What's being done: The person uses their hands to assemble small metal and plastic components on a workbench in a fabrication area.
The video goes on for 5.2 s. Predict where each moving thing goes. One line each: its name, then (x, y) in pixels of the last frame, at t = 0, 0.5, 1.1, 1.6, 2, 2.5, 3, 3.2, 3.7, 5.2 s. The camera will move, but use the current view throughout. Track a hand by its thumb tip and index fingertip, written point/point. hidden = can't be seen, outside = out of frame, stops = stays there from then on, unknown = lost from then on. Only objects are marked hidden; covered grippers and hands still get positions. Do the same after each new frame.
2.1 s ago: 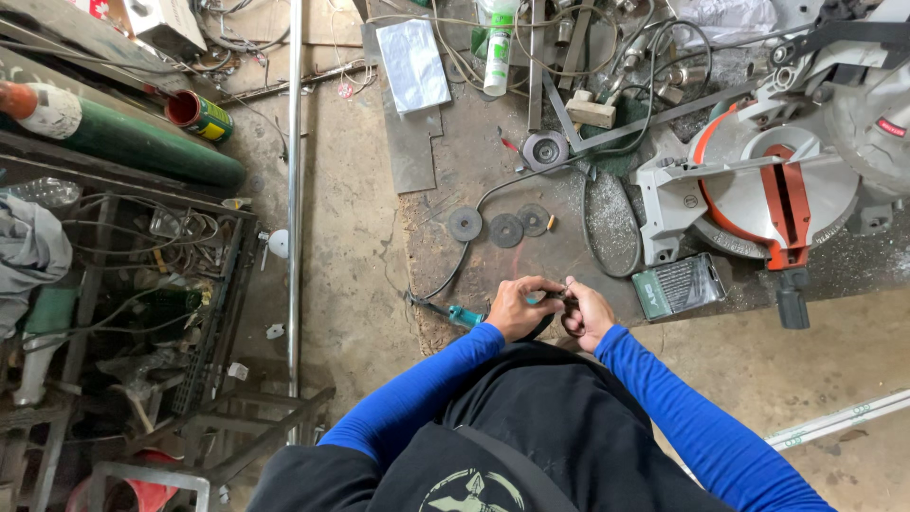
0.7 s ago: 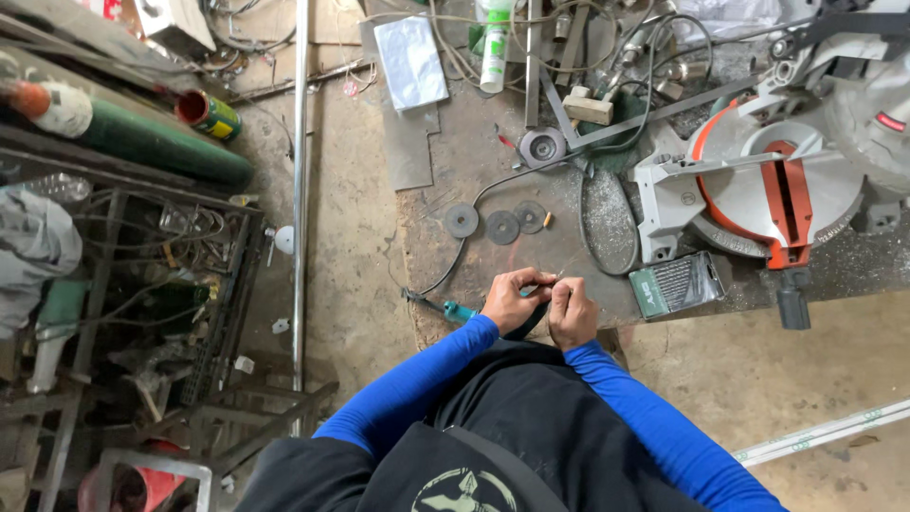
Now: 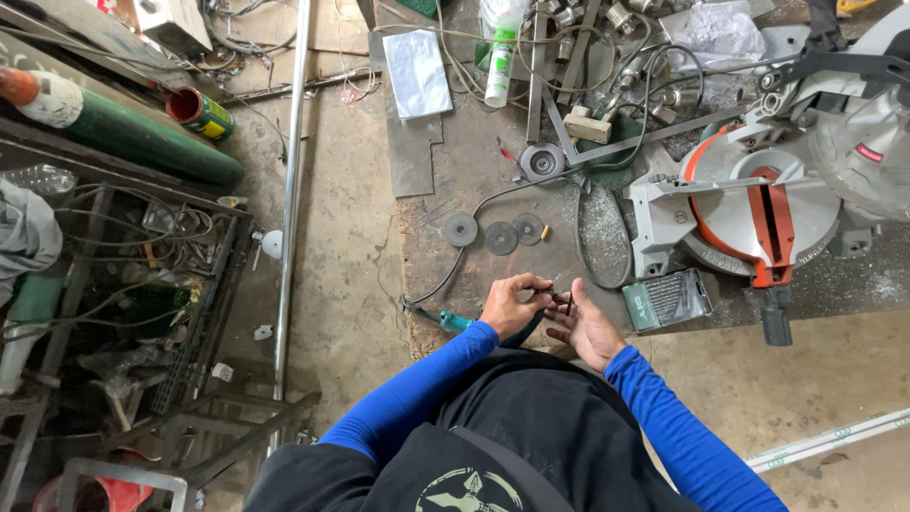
metal chuck key: (566, 303) (568, 305) (559, 314) (558, 314) (555, 312) (553, 311) (555, 297) (554, 292) (559, 302) (588, 275)
left hand: (548, 299)/(548, 283) (549, 299)/(549, 286) (549, 317)/(545, 302) (551, 317)/(546, 305) (549, 317)/(544, 304) (549, 315)/(543, 304) (547, 295)/(542, 284) (547, 292)/(543, 281) stops
right hand: (583, 282)/(554, 297) (594, 276)/(559, 303) (564, 304)/(563, 312) (557, 300)/(558, 310) (560, 294)/(553, 307) (564, 288)/(559, 300) (568, 270)/(563, 283) (563, 277)/(558, 289) (565, 283)/(554, 292) (566, 272)/(561, 269)

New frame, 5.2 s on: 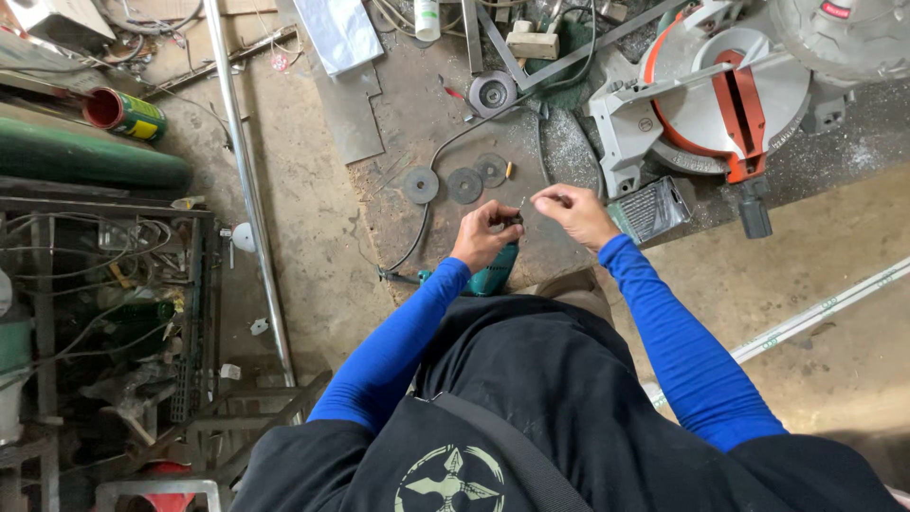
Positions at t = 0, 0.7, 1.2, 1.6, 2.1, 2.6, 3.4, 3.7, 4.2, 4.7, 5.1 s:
metal chuck key: (563, 201) (546, 198) (546, 197) (545, 195) (545, 198) (554, 216) (540, 241) stops
left hand: (521, 230)/(513, 215) (520, 229)/(511, 209) (520, 231)/(513, 213) (521, 231)/(512, 214) (520, 232)/(512, 215) (520, 232)/(514, 214) (518, 240)/(514, 225) (517, 240)/(514, 223) (519, 244)/(516, 227) (515, 245)/(511, 228) (516, 252)/(513, 235)
right hand: (539, 203)/(534, 201) (524, 202)/(522, 200) (523, 202)/(526, 201) (521, 201)/(525, 201) (520, 204)/(524, 203) (545, 188)/(533, 197) (534, 213)/(528, 225) (540, 225)/(545, 211) (548, 246)/(539, 219) (527, 244)/(530, 245) (527, 245)/(532, 266)

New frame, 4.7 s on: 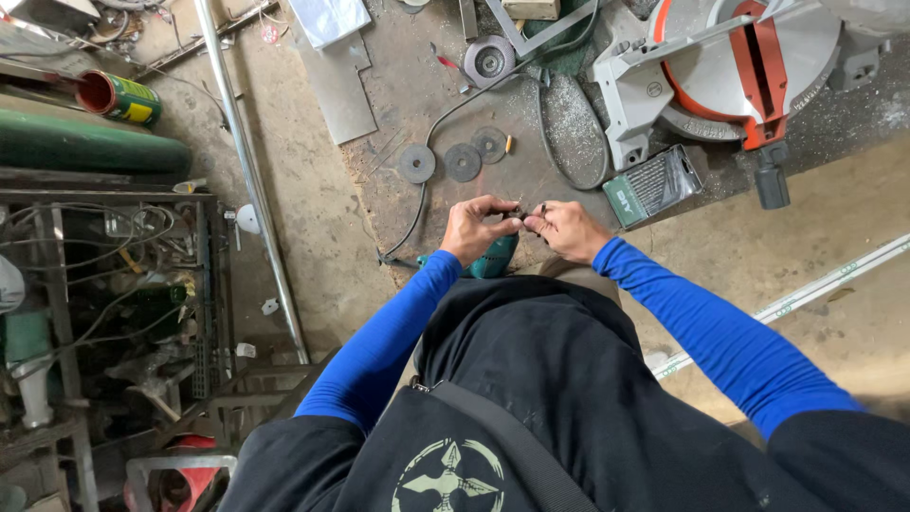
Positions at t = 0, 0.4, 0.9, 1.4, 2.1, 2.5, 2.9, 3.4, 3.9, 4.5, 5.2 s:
metal chuck key: (536, 215) (537, 221) (529, 234) (524, 222) (518, 220) (515, 219) (506, 220) (511, 217) (515, 214) (508, 214) (498, 198)
left hand: (517, 224)/(512, 206) (517, 232)/(515, 214) (515, 225)/(506, 205) (520, 216)/(514, 205) (504, 214)/(510, 203) (504, 206)/(509, 197) (509, 209)/(523, 206) (506, 211)/(516, 204) (503, 214)/(511, 203) (523, 230)/(504, 194) (524, 237)/(514, 195)
right hand: (530, 222)/(533, 223) (529, 223)/(535, 244) (534, 209)/(527, 242) (517, 244)/(528, 213) (505, 215)/(517, 216) (508, 223)/(515, 210) (508, 225)/(517, 205) (506, 222)/(521, 225) (502, 215)/(513, 231) (520, 220)/(521, 217) (509, 218)/(500, 217)

